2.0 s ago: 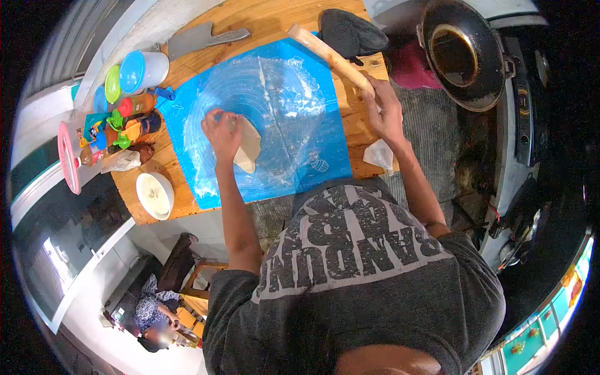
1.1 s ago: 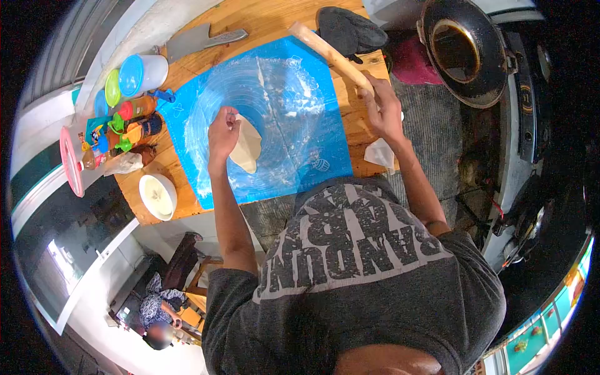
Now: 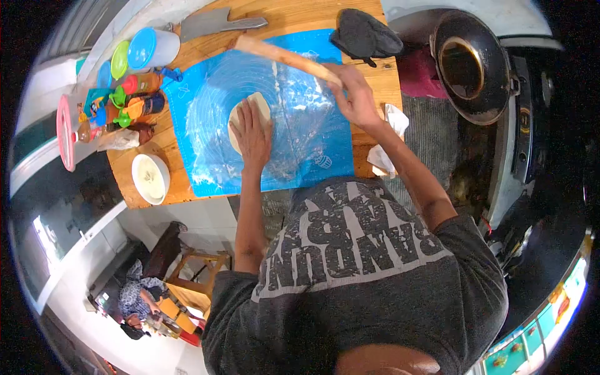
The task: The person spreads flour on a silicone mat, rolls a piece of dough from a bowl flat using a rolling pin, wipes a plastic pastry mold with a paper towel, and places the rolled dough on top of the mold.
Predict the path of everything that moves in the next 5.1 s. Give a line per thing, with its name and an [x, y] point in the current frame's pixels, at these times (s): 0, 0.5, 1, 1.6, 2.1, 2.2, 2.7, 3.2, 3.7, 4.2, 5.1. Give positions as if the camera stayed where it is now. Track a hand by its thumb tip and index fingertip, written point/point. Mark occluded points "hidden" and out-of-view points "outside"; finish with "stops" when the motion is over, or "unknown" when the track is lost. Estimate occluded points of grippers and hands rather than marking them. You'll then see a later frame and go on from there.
wooden rolling pin: [292, 60] [258, 119] [247, 109] [236, 90] [226, 93] [227, 100] [244, 120] [263, 126] [275, 137] [279, 166] [238, 148]
left hand: [265, 121]/[248, 102] [253, 145]/[230, 130] [234, 120]/[214, 107] [213, 83]/[194, 69] [198, 91]/[184, 80] [202, 106]/[190, 93] [225, 137]/[209, 125] [251, 151]/[230, 142] [270, 174]/[251, 162] [232, 177]/[221, 167] [250, 109]/[258, 94]
right hand: [331, 82]/[326, 65] [278, 113]/[258, 111] [254, 94]/[243, 77] [235, 55]/[234, 39] [253, 84]/[241, 76] [255, 89]/[241, 82] [249, 93]/[235, 73] [278, 111]/[266, 87] [304, 132]/[290, 110] [320, 149]/[309, 140] [252, 173]/[256, 157]

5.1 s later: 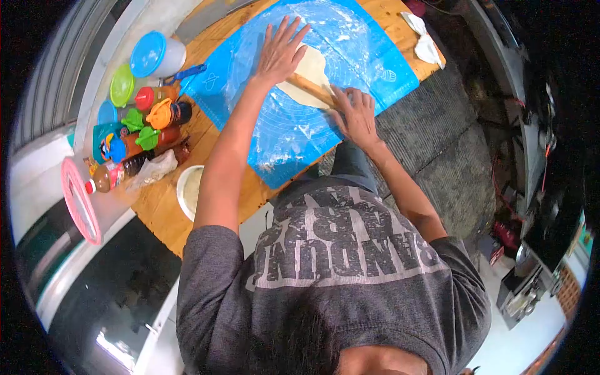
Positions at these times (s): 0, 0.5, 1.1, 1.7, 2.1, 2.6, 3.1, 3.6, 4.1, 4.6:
wooden rolling pin: [311, 89] [300, 109] [319, 92] [358, 88] [375, 73] [338, 66] [350, 56] [349, 35] [316, 61] [302, 69]
left hand: [305, 47]/[310, 26] [282, 91]/[283, 66] [284, 68]/[301, 56] [358, 57]/[372, 39] [370, 10]/outside [313, 64]/[314, 37] [364, 37]/[369, 14] [297, 24]/[291, 0] [319, 72]/[325, 47] [294, 86]/[298, 61]
right hand: [336, 110]/[336, 86] [313, 140]/[326, 111] [335, 131]/[333, 107] [358, 112]/[376, 95] [373, 107]/[380, 91] [327, 102]/[329, 78] [363, 71]/[380, 54] [349, 72]/[350, 53] [317, 85]/[328, 59] [289, 115]/[302, 82]

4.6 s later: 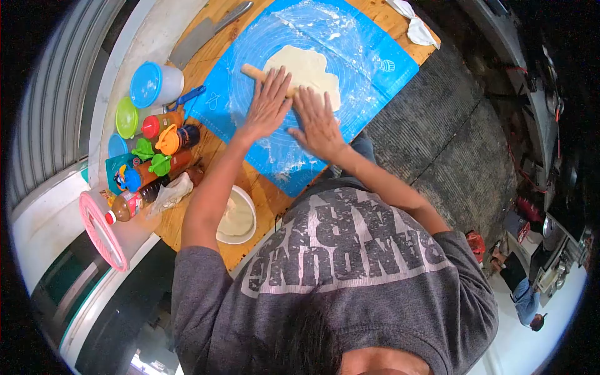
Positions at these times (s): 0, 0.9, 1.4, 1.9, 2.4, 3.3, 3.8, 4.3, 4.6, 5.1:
wooden rolling pin: [284, 89] [316, 92] [297, 70] [293, 50] [333, 83] [370, 29] [370, 29] [370, 29] [370, 29] hidden
left hand: [290, 100]/[290, 74] [293, 110]/[290, 98] [269, 69]/[244, 60] [242, 43]/[229, 32] [321, 125]/[299, 112] [280, 106]/[295, 100] [315, 119]/[312, 91] [389, 103]/[405, 92] [544, 188]/[547, 171] [396, 86]/[386, 81]
right hand: [290, 130]/[297, 96] [354, 93]/[341, 78] [306, 45]/[299, 22] [281, 27]/[271, 6] [365, 105]/[346, 84] [354, 56]/[351, 35] [317, 116]/[291, 95] [489, 151]/[482, 128] [491, 144]/[469, 132] [476, 232]/[476, 225]

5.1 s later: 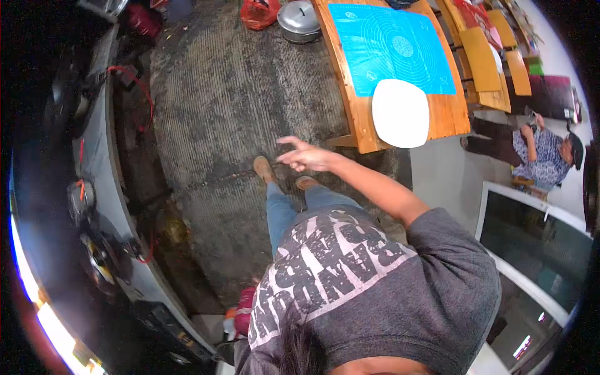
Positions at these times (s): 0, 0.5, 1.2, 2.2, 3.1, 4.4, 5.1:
yellow-green plastic pastry mold: hidden hidden hidden hidden hidden [419, 48] [445, 124]
black plastic bag: [400, 3] [400, 3] [400, 3] [415, 76] [402, 66] [403, 61] [408, 60]
left hand: [257, 267]/[260, 271] [249, 243]/[248, 248] outside outside [399, 30]/[412, 31] [437, 18]/[455, 23] [440, 84]/[430, 92]
right hand: [281, 160]/[276, 153] [346, 208]/[348, 208] [344, 17]/[346, 14] [441, 64]/[444, 66] [425, 66]/[420, 51] [417, 53]/[421, 54] [447, 142]/[465, 153]

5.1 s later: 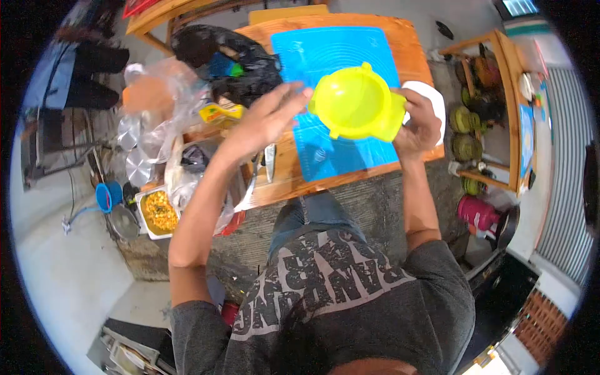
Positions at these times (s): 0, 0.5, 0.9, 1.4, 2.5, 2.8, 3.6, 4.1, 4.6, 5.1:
white paper towel: hidden hidden [519, 184] [519, 184] [532, 173] [538, 204] [536, 222] [542, 223] [546, 207] [544, 216]
yellow-green plastic pastry mold: [357, 103] [445, 187] [438, 198] [494, 158] [532, 170] [541, 187] [545, 199] stops
left hand: [306, 92]/[302, 89] [439, 176]/[438, 166] [440, 189]/[437, 185] [497, 146]/[496, 150] [534, 166]/[533, 171] [544, 180]/[542, 186] [549, 192]/[546, 198] stops
right hand: [376, 107]/[401, 102] [445, 199]/[452, 194] [430, 251]/[433, 247] [498, 202]/[497, 203] [535, 177]/[536, 177] [542, 206]/[543, 206] [542, 225]/[541, 225] [548, 225]/[546, 224] [546, 207]/[547, 207] [547, 215]/[546, 215]

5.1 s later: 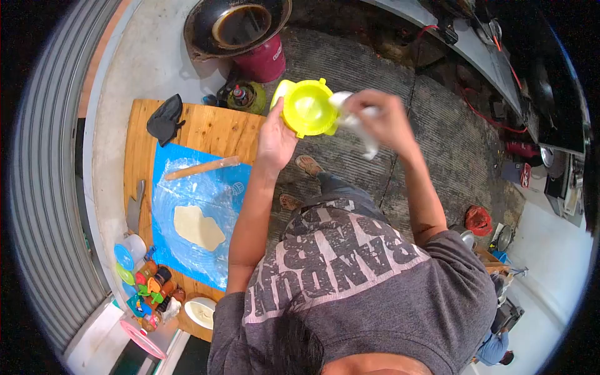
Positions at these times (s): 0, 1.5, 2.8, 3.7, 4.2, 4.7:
white paper towel: [354, 118] [339, 150] [139, 161] stops
yellow-green plastic pastry mold: [308, 108] [286, 152] [194, 291] [200, 291] [198, 286] [203, 285]
left hand: [279, 97]/[300, 89] [271, 154]/[276, 143] [190, 302]/[186, 288] [194, 300]/[189, 290] [192, 295]/[187, 284] [195, 294]/[192, 281]
right hand: [350, 112]/[347, 107] [321, 147]/[313, 139] [175, 217]/[169, 213] [179, 217]/[176, 209] [183, 224]/[180, 212] [186, 228]/[184, 212]

